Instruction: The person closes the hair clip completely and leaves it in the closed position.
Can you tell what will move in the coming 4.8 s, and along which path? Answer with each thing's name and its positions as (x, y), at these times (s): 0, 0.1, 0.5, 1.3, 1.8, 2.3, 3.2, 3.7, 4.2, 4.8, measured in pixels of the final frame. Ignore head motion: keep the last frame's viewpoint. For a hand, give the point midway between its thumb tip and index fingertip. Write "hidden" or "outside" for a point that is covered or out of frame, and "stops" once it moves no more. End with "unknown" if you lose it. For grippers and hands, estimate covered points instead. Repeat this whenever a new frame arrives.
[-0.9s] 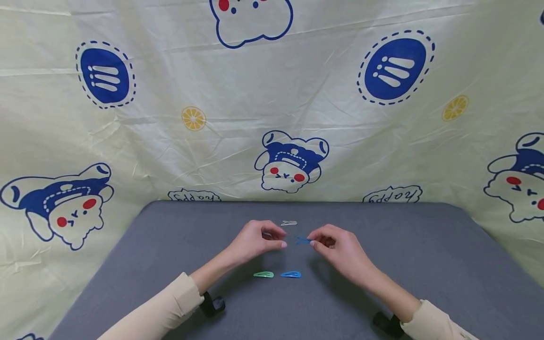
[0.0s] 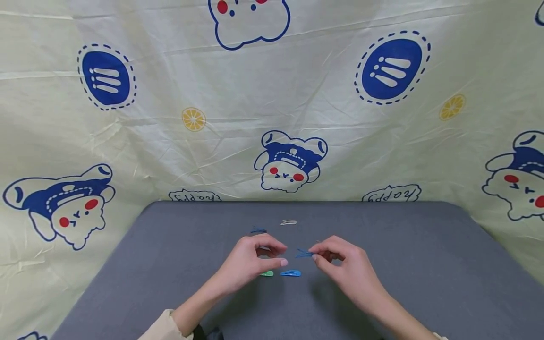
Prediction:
blue snap hair clip: (305, 253) (306, 254) (308, 265) (304, 277) (300, 279) (299, 278) (299, 290) (300, 282) (303, 280) (309, 274)
left hand: (297, 253) (297, 255) (300, 265) (309, 277) (308, 278) (304, 278) (303, 287) (304, 284) (304, 279) (309, 274)
right hand: (321, 253) (321, 255) (322, 264) (320, 273) (316, 276) (314, 275) (313, 285) (315, 275) (317, 279) (320, 273)

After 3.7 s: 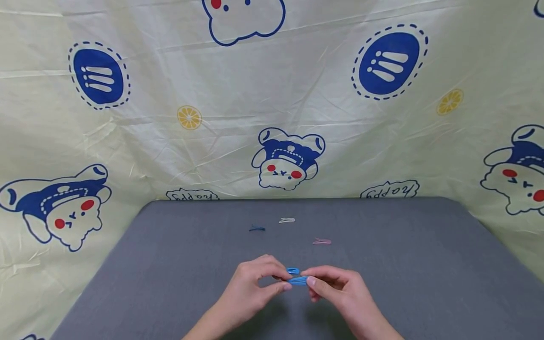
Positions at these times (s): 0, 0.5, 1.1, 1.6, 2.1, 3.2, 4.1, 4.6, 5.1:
blue snap hair clip: (298, 280) (301, 278) (307, 272) (313, 266) (318, 263) (319, 268) stops
left hand: (302, 282) (302, 278) (307, 272) (312, 266) (318, 263) (319, 268) (320, 270) (318, 264) (312, 251)
right hand: (313, 273) (315, 277) (318, 271) (325, 267) (330, 263) (331, 266) (334, 269) (332, 266) (329, 256)

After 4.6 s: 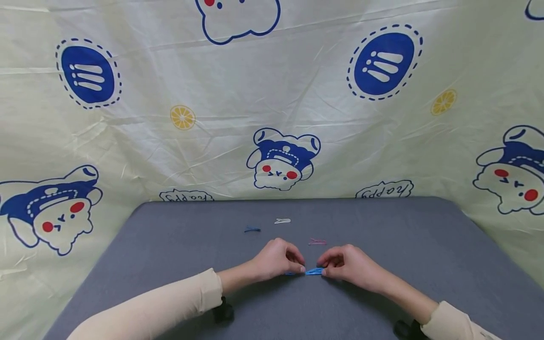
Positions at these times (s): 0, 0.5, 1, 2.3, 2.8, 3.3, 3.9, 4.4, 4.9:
left hand: (314, 265) (308, 252) (289, 235) (250, 228) (251, 228) (251, 228) (251, 228) (249, 229) (249, 223)
right hand: (328, 267) (325, 257) (313, 244) (270, 224) (266, 225) (264, 227) (264, 226) (262, 223) (266, 221)

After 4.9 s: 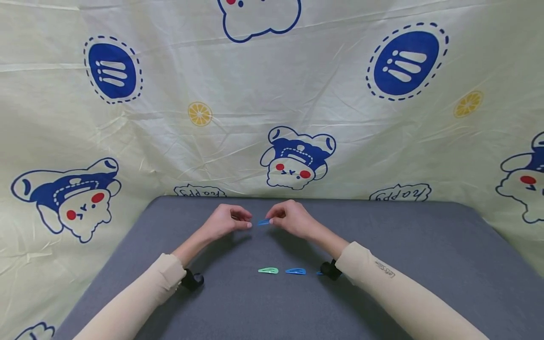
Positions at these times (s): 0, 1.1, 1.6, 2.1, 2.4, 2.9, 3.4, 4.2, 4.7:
blue snap hair clip: (264, 223) (283, 227) (289, 234) (299, 242) (304, 246) (309, 261) (311, 268) (306, 278) (304, 276)
left hand: (261, 221) (270, 229) (279, 233) (286, 242) (291, 250) (298, 262) (304, 269) (313, 274) (309, 278)
right hand: (278, 220) (297, 227) (303, 233) (313, 242) (318, 246) (324, 262) (326, 266) (321, 276) (319, 278)

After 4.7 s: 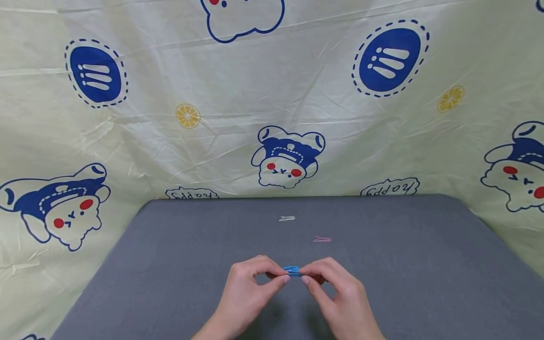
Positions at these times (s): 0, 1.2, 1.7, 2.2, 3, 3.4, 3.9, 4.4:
blue snap hair clip: (295, 274) (296, 285) (295, 277) (296, 276) (291, 275) (282, 274) (271, 275) (265, 279)
left hand: (300, 275) (299, 283) (298, 276) (296, 275) (291, 274) (282, 274) (272, 277) (268, 281)
right hand: (310, 274) (310, 280) (309, 275) (309, 274) (301, 275) (292, 275) (283, 276) (279, 280)

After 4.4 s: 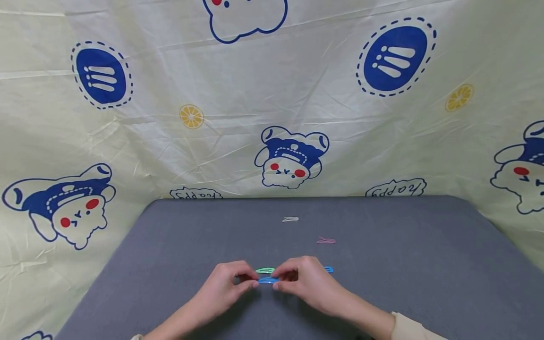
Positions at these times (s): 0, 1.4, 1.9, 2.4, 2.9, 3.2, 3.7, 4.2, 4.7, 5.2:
left hand: (270, 282) (267, 287) (267, 288) (267, 287) (267, 268) (271, 254) (280, 238) (285, 230) (285, 222) (288, 218)
right hand: (282, 281) (279, 287) (279, 287) (279, 287) (282, 278) (291, 266) (302, 244) (306, 226) (306, 220) (306, 216)

